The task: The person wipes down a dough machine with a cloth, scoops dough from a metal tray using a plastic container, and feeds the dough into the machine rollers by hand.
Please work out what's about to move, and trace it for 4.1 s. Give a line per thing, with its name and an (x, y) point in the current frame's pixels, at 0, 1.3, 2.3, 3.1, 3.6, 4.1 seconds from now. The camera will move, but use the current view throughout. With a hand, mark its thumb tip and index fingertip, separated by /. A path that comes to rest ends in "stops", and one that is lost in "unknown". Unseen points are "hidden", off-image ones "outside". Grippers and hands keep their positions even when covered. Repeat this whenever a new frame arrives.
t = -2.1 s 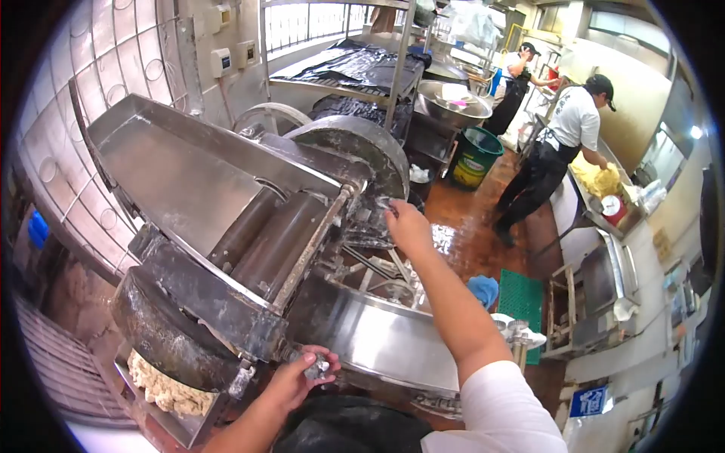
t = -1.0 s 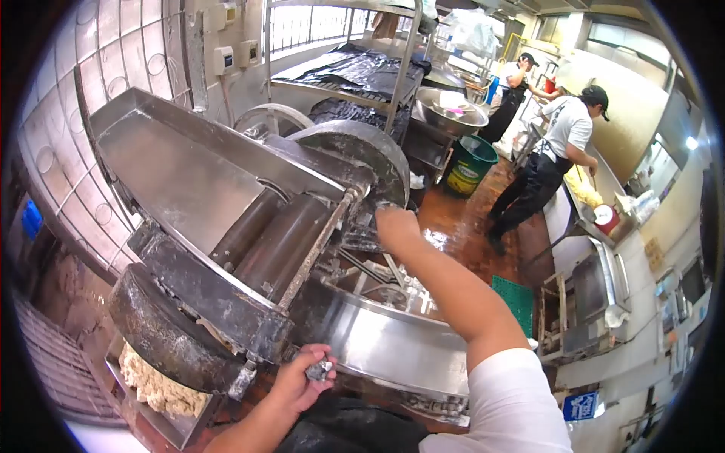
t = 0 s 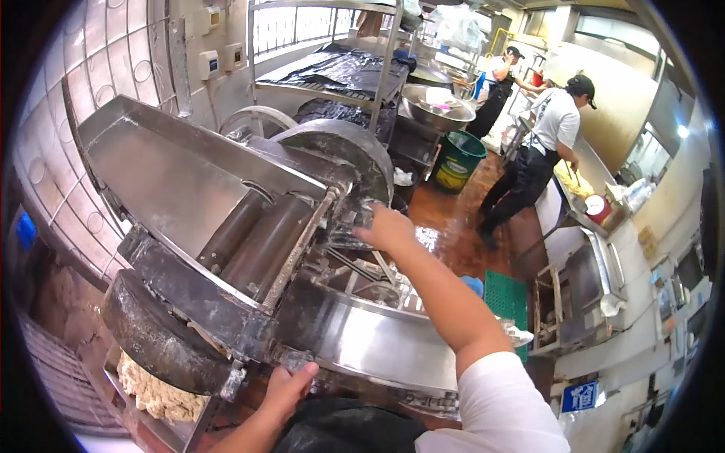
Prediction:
metal adjustment knob: (294, 361) (309, 368) stops
metal adjustment knob: (368, 215) (376, 218) (378, 218) (378, 218) (376, 226) (365, 232)
left hand: (311, 368)/(307, 367) (298, 348)/(320, 356) (301, 350)/(323, 352) (291, 350)/(323, 356) stops
right hand: (360, 224)/(377, 221) (366, 235)/(366, 230) (396, 375)/(399, 371) (385, 257)/(382, 261) (364, 225)/(365, 234) (371, 330)/(376, 326)

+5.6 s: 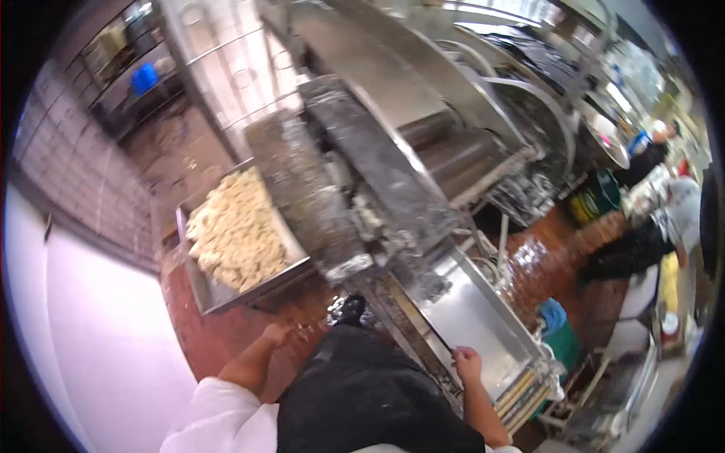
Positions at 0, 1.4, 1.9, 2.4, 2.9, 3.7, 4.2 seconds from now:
white plastic scoop: (289, 240) (293, 228) (244, 228) (257, 212) (256, 211) (263, 229) (263, 229)
left hand: (294, 335)/(290, 330) (279, 226)/(276, 223) (221, 191)/(223, 197) (231, 191)/(233, 195) (241, 196)/(242, 192) (283, 254)/(284, 252) (381, 304)/(384, 288)
right hand: (456, 352)/(454, 352) (374, 374)/(379, 376) (357, 339)/(361, 341) (362, 356)/(368, 362) (359, 363)/(362, 367) (378, 373)/(380, 376) (448, 430)/(446, 432)

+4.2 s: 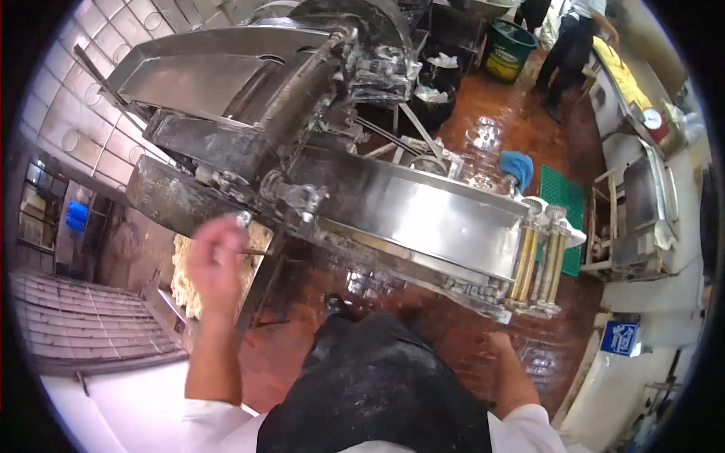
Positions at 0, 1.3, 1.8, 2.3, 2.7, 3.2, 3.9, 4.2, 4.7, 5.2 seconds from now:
left hand: (233, 236)/(232, 224) (275, 123)/(248, 95) (275, 129)/(239, 96) (270, 136)/(228, 89) (259, 117)/(219, 90) (261, 108)/(216, 90) (262, 115)/(213, 96) (262, 111)/(214, 86) (142, 264)/(129, 242) (189, 292)/(185, 290)
right hand: (483, 331)/(483, 335) (514, 318)/(504, 320) (489, 339)/(481, 342) (464, 99)/(465, 108) (361, 8)/(359, 6) (314, 18)/(316, 13) (379, 44)/(379, 41) (426, 72)/(422, 72) (465, 210)/(466, 214) (314, 298)/(321, 291)

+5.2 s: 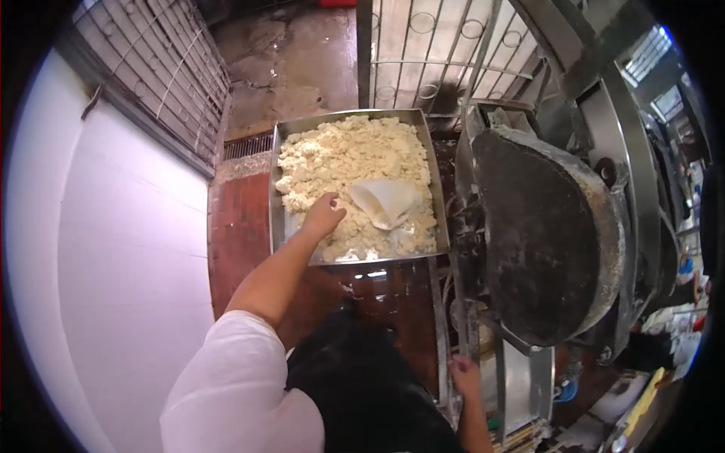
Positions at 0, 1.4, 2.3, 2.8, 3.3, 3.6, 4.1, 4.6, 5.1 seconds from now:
white plastic scoop: (385, 202) (417, 215) (392, 222) (379, 224) (380, 226) (375, 226) (375, 224) (380, 205) (404, 162)
portion of crumbly dough: hidden hidden hidden (338, 226) (353, 233) (354, 227) (355, 226) (370, 184) (406, 88)
left hand: (343, 212)/(335, 196) (354, 220)/(356, 209) (330, 178)/(319, 178) (337, 204)/(327, 201) (347, 216)/(341, 220) (352, 232)/(343, 220) (354, 223)/(351, 216) (306, 149)/(326, 160) (375, 26)/(408, 45)
right hand: (449, 363)/(453, 360) (391, 223)/(408, 225) (372, 225)/(387, 233) (356, 222)/(372, 230) (366, 223)/(382, 232) (364, 224)/(380, 235) (364, 232)/(380, 237) (384, 210)/(385, 221) (457, 151)/(436, 180)

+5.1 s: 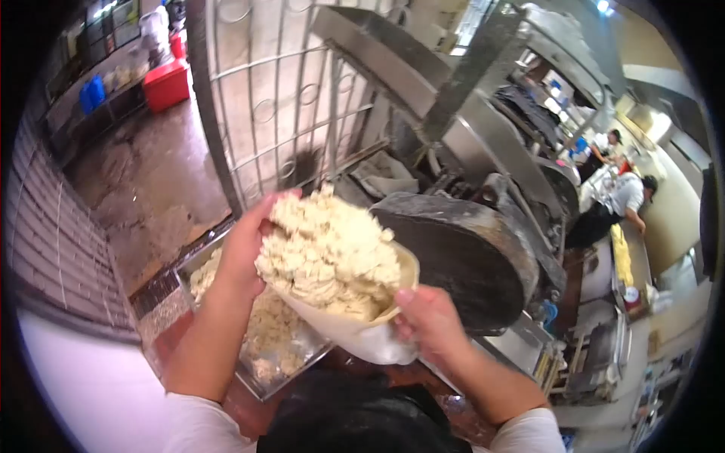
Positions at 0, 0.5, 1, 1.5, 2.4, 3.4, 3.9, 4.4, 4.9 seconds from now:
white plastic scoop: (351, 300) (596, 200) (559, 110) (566, 150) (639, 225) (557, 352) (555, 336) (544, 341) (540, 347)
portion of crumbly dough: (331, 254) (574, 135) (497, 117) (487, 143) (498, 174) (531, 188) (532, 187) (518, 182) (526, 182)
left hand: (268, 194)/(302, 197) (542, 65)/(559, 105) (494, 80)/(465, 68) (476, 114)/(472, 100) (510, 156)/(494, 140) (539, 191)/(533, 183) (536, 197)/(530, 187) (527, 184)/(518, 181) (537, 198)/(528, 195)
right hand: (398, 289)/(392, 312) (631, 178)/(612, 193) (519, 120)/(530, 110) (529, 156)/(542, 140) (626, 221)/(627, 218) (571, 342)/(573, 345) (565, 327)/(566, 328) (552, 340)/(561, 334) (551, 341)/(554, 340)

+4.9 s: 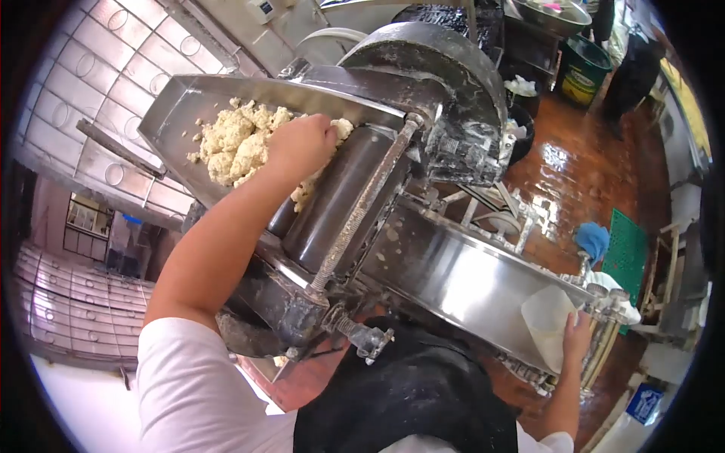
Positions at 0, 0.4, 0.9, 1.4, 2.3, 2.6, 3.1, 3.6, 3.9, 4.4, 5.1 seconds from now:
white plastic scoop: (552, 326) (571, 343) (561, 344) (549, 332) stops
portion of crumbly dough: (258, 149) (261, 147) (259, 145) (252, 148) (254, 142) (252, 148) (246, 150) (251, 146) (242, 143) (251, 143) (285, 157)
flattened dough sheet: hidden (390, 236) (390, 236) (390, 236) (386, 235) (385, 235) (419, 245) (424, 251) (423, 266) (411, 248) (405, 247)
left hand: (333, 130)/(320, 135) (338, 135)/(318, 151) (343, 131)/(323, 151) (331, 130)/(324, 148) (307, 149)/(296, 155) (317, 155)/(307, 160) (310, 183)/(292, 193) (314, 162)/(313, 184) (322, 159)/(311, 187) (234, 122)/(227, 130) (295, 134)/(278, 135)
right hand: (573, 315)/(585, 309) (597, 333)/(598, 331) (601, 323)/(607, 320) (471, 265)/(473, 261) (388, 172)/(360, 175) (419, 188)/(384, 184) (437, 253)/(435, 246) (460, 268)/(475, 257) (401, 211)/(382, 217) (377, 179)/(348, 183) (414, 216)/(397, 220)

